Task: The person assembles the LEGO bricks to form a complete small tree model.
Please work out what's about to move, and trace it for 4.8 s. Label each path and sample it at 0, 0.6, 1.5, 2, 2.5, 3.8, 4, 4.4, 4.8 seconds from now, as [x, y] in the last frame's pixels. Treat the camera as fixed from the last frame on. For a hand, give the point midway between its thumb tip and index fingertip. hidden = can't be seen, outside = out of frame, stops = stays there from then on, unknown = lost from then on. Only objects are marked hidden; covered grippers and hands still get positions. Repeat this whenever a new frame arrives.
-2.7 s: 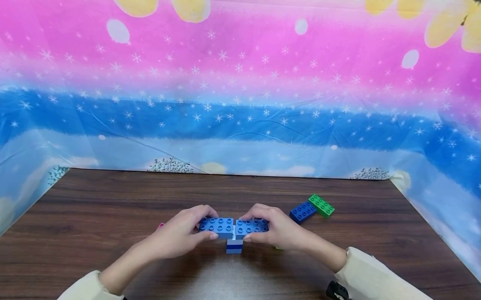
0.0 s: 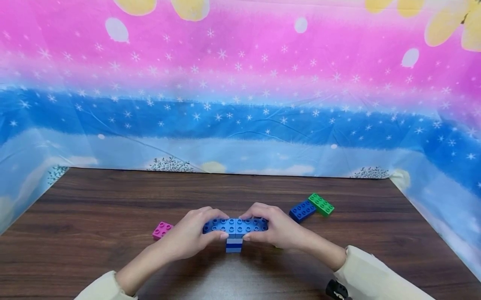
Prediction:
right hand: [237, 224] [239, 223] [288, 212] stops

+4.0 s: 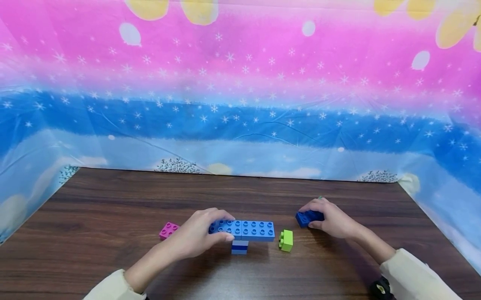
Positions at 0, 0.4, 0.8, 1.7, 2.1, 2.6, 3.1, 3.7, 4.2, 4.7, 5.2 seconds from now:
dark blue 2x4 brick: [310, 217] [310, 216] [304, 206] [268, 219] [255, 222] [252, 223] stops

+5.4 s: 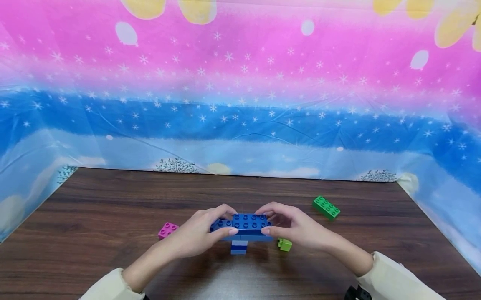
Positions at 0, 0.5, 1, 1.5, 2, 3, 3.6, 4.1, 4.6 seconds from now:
left hand: [234, 219] [234, 220] [234, 220] [234, 220] [234, 220] [233, 219] [205, 216] [182, 222] [172, 227]

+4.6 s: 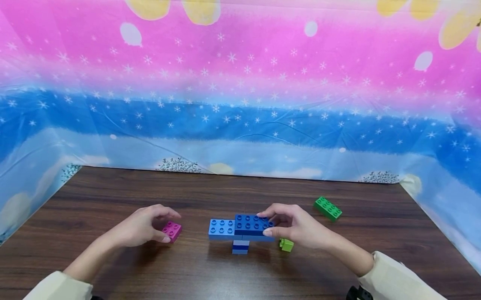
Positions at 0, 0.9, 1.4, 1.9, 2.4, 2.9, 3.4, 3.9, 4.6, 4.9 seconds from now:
pink 2x2 brick: [172, 232] [172, 231] [172, 231] [173, 229] [178, 222] [195, 216] [215, 218] [225, 221] stops
left hand: [175, 226] [174, 229] [173, 229] [176, 226] [182, 218] [198, 213] [217, 216] [226, 219] stops

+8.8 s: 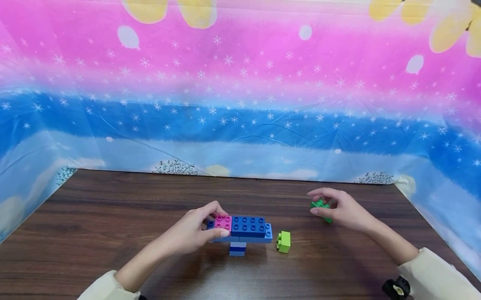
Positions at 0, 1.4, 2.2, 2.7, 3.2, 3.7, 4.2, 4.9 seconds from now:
green 2x4 brick: [322, 208] [323, 209] [322, 210] [314, 205] [296, 204] [278, 202] [256, 208] [242, 215]
right hand: [301, 201] [315, 206] [314, 206] [306, 203] [289, 201] [273, 200] [252, 206] [240, 213]

